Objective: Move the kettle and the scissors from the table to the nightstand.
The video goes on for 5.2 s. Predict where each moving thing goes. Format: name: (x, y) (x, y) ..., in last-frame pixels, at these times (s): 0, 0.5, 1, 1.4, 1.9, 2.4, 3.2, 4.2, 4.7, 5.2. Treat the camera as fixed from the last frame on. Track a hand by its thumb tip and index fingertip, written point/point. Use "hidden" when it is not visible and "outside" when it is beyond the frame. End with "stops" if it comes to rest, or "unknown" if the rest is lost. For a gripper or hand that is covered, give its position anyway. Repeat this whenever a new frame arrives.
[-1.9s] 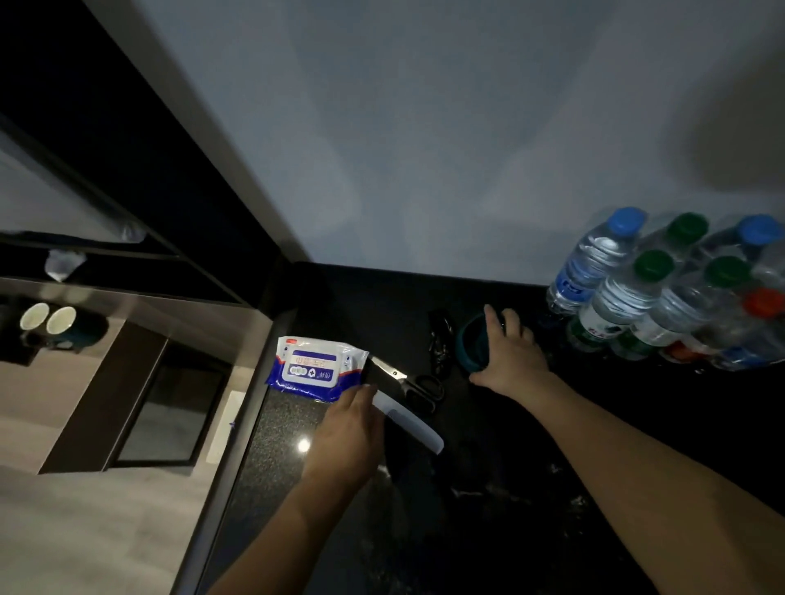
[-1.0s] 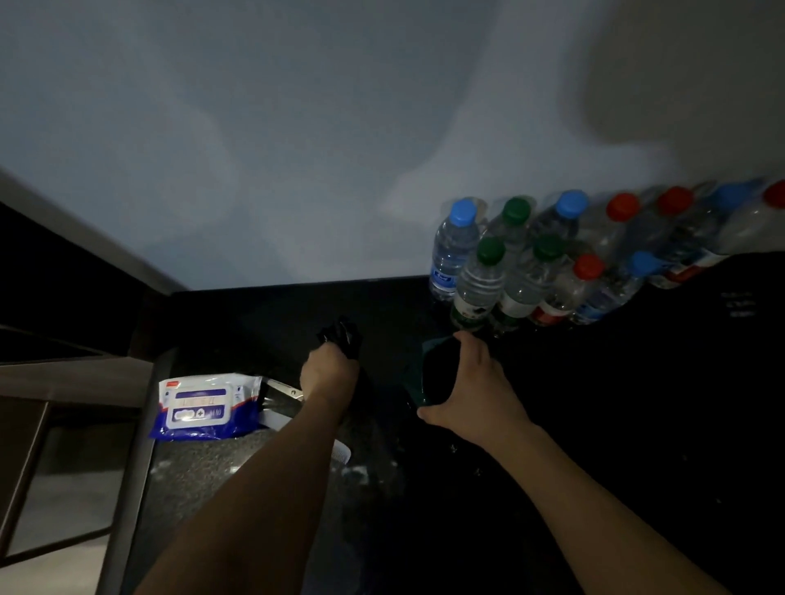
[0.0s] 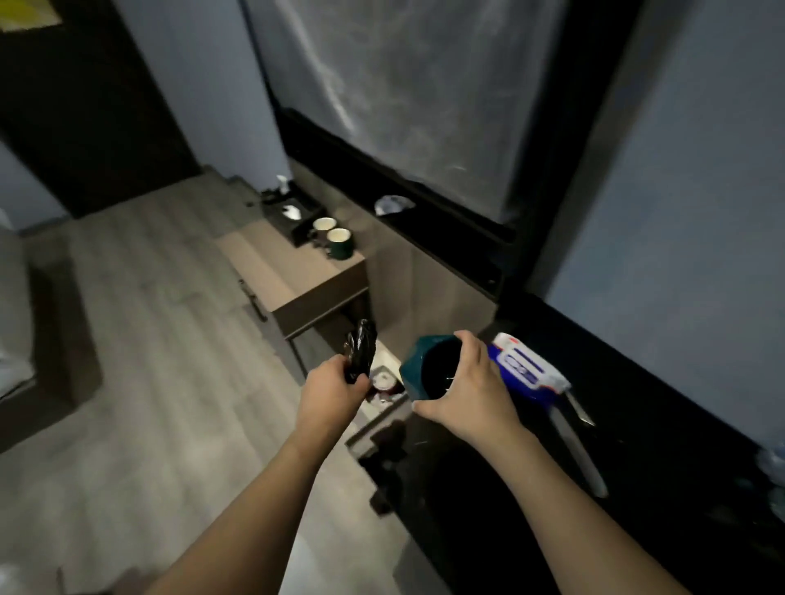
teal faceted ashtray: (432, 367) (175, 337) (148, 251) (198, 224) (267, 235) (298, 261) (305, 261) (312, 253) stops
black folded sunglasses: (359, 350) (91, 347) (77, 256) (135, 210) (234, 197) (294, 249) (302, 246) (295, 230) hidden hidden
left hand: (363, 377)/(360, 376) (97, 376)/(99, 377) (78, 277)/(77, 279) (130, 225)/(129, 227) (229, 210)/(222, 206) (290, 253)/(292, 254) (297, 249)/(295, 252) (282, 231)/(283, 235) (266, 166)/(276, 160) (282, 237)/(304, 229)
right hand: (410, 406)/(452, 333) (144, 376)/(182, 294) (121, 271)/(151, 221) (168, 232)/(209, 200) (247, 235)/(280, 218) (284, 264)/(310, 249) (292, 259)/(311, 260) (291, 232)/(303, 236) (269, 179)/(292, 172) (235, 279)/(261, 287)

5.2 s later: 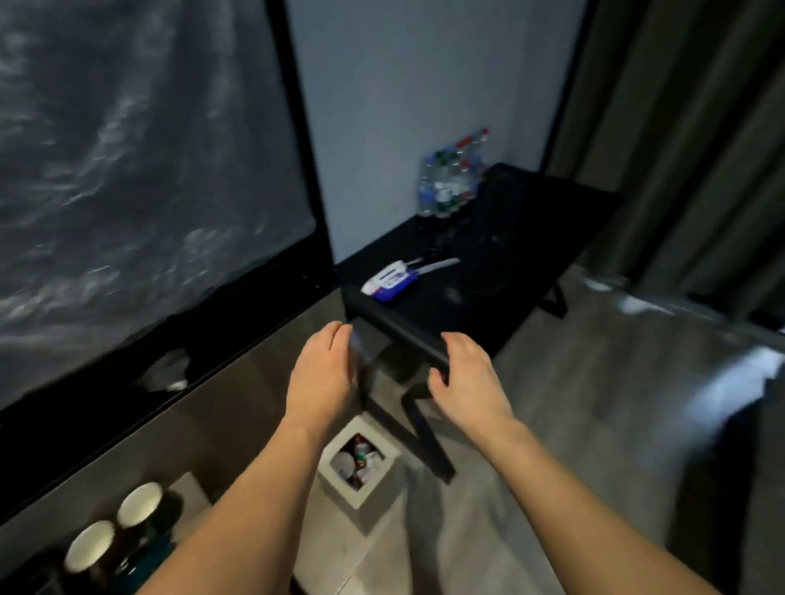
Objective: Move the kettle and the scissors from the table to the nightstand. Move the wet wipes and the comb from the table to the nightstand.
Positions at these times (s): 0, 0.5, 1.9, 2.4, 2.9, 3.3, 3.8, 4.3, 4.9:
blue and white wet wipes pack: (390, 281) (390, 281) (390, 281) (390, 281) (394, 280) (394, 278) (416, 264) (473, 386) outside
black-handled scissors: (420, 260) (420, 260) (420, 260) (420, 260) (421, 261) (421, 254) (423, 233) (436, 322) outside
left hand: (350, 354)/(346, 327) (633, 311)/(627, 293) (485, 227)/(468, 219) (428, 250)/(404, 239) (409, 286)/(382, 263) (406, 281)/(384, 262) (432, 269)/(405, 254) (485, 374)/(453, 374) outside
right hand: (432, 367)/(443, 330) (711, 349)/(735, 328) (519, 212)/(506, 202) (452, 228)/(441, 225) (426, 260)/(417, 250) (425, 254)/(422, 247) (432, 233)/(425, 227) (458, 316)/(435, 310) outside

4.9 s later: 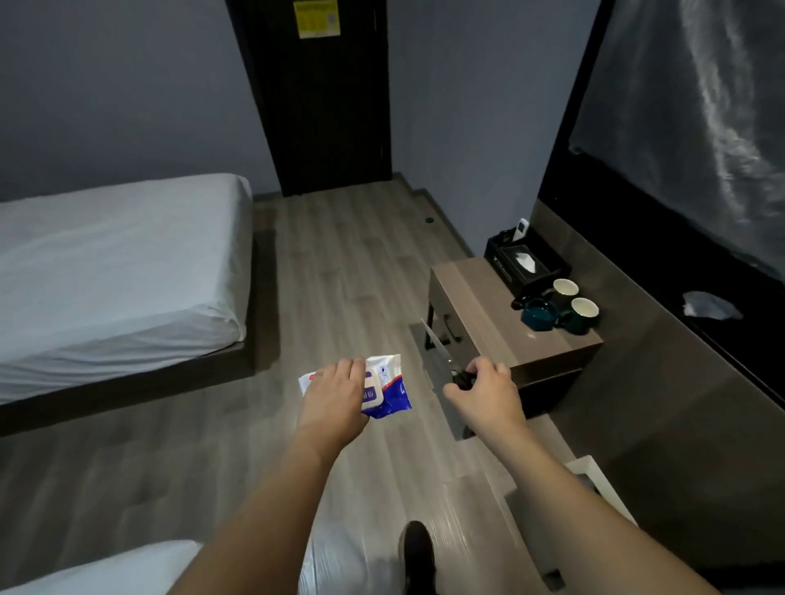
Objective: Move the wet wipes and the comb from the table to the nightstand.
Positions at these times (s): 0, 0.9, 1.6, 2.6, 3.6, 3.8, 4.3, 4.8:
blue and white wet wipes pack: (359, 388) (408, 222) (476, 254) (484, 267) (485, 243) (485, 243) hidden hidden
black-handled scissors: (453, 366) (481, 244) (508, 276) (503, 302) hidden hidden hidden hidden
left hand: (367, 413)/(364, 365) (394, 240)/(410, 222) (476, 261)/(491, 257) (476, 279)/(496, 267) (547, 230)/(566, 227) (581, 271)/(609, 272) outside outside
right hand: (447, 383)/(465, 369) (472, 248)/(490, 250) (505, 275)/(515, 281) (493, 306)/(510, 312) (557, 254)/(586, 259) (576, 297)/(613, 310) outside unknown

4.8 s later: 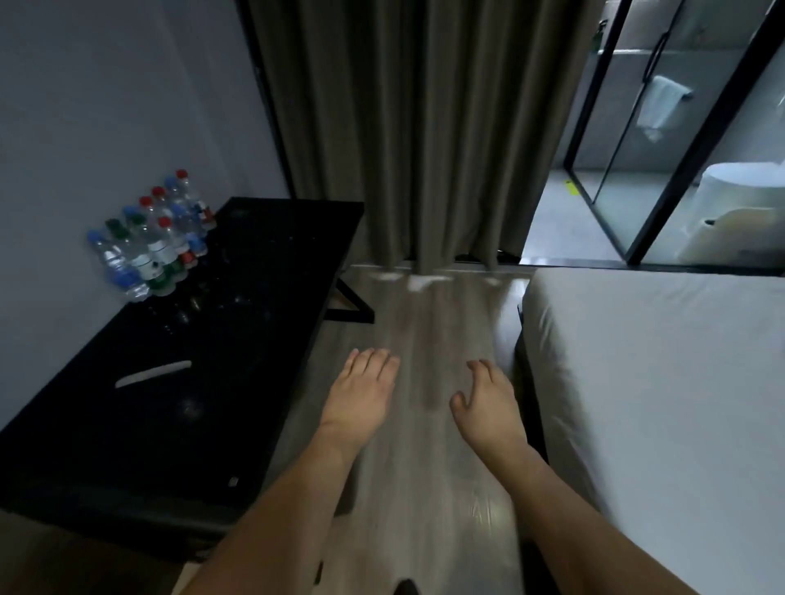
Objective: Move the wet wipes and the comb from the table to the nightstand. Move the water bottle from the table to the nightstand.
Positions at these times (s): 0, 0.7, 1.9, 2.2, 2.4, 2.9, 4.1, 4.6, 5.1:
white comb: (153, 373) (153, 373) (153, 373) (167, 370) (169, 367) (130, 300) (129, 456) outside outside
blue-capped water bottle: (119, 267) (119, 267) (119, 267) (119, 267) (119, 267) (118, 269) (132, 360) outside outside
left hand: (387, 387)/(391, 363) (372, 242)/(367, 231) (168, 339)/(153, 335) (152, 365)/(148, 359) (151, 364)/(145, 360) (125, 303)/(120, 303) (159, 441)/(176, 438) outside outside
right hand: (456, 393)/(470, 362) (409, 241)/(411, 227) (193, 271)/(176, 271) (176, 288)/(161, 290) (171, 291)/(156, 294) (91, 234)/(77, 231) (83, 337)/(69, 340) outside outside

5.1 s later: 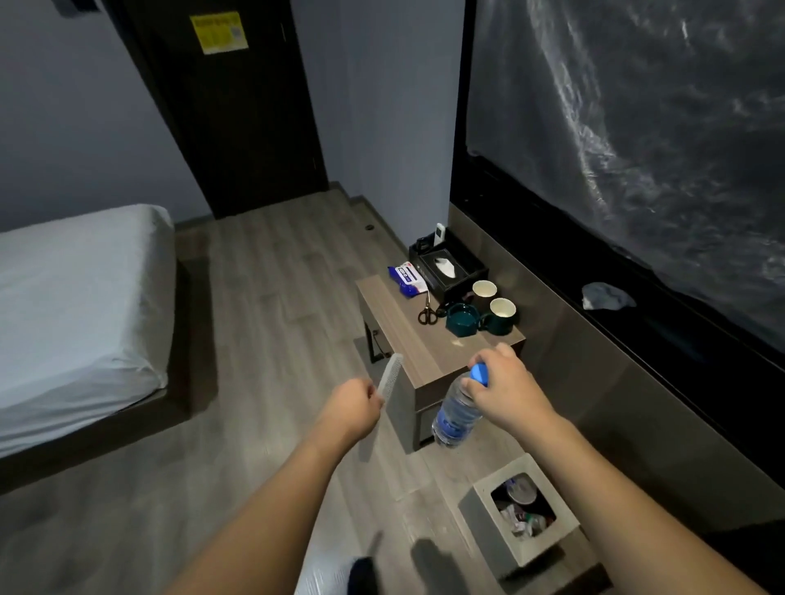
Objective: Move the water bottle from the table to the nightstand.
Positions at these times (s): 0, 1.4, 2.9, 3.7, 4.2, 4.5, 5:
blue-capped water bottle: (459, 409) (512, 372) (381, 256) stops
left hand: (376, 391)/(374, 403) (487, 334)/(487, 337) (333, 255)/(336, 255) (366, 207)/(367, 213) (468, 219)/(478, 214) (532, 277)/(552, 275) outside
right hand: (462, 375)/(468, 367) (519, 350)/(521, 346) (376, 238)/(381, 235) (398, 214)/(408, 208) (487, 231)/(510, 226) (535, 306)/(573, 313) outside

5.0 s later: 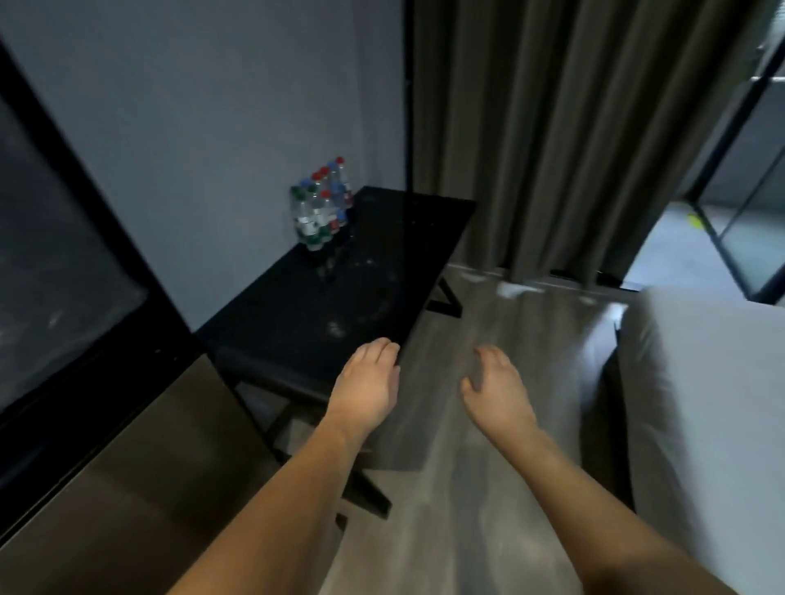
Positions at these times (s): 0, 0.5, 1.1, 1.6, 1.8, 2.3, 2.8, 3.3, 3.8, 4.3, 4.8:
green-capped water bottle: (305, 220) (305, 220) (305, 220) (305, 220) (305, 220) (305, 220) (313, 221) (330, 215) (395, 268) (502, 422) outside
green-capped water bottle: (320, 215) (320, 215) (320, 215) (320, 215) (320, 215) (320, 215) (321, 215) (339, 192) (378, 243) (432, 385) outside
left hand: (398, 360)/(396, 337) (505, 275)/(502, 264) (489, 196)/(483, 192) (388, 187)/(379, 184) (362, 184)/(355, 183) (311, 186)/(300, 185) (307, 197)/(304, 195) (327, 184)/(321, 181) (400, 222)/(395, 217) (509, 370)/(513, 373) outside
right hand: (466, 382)/(477, 352) (552, 283)/(560, 267) (529, 200)/(528, 192) (422, 182)/(416, 174) (393, 176)/(385, 170) (327, 178)/(316, 174) (314, 194)/(310, 193) (331, 172)/(326, 171) (378, 212)/(365, 212) (433, 356)/(420, 357) outside

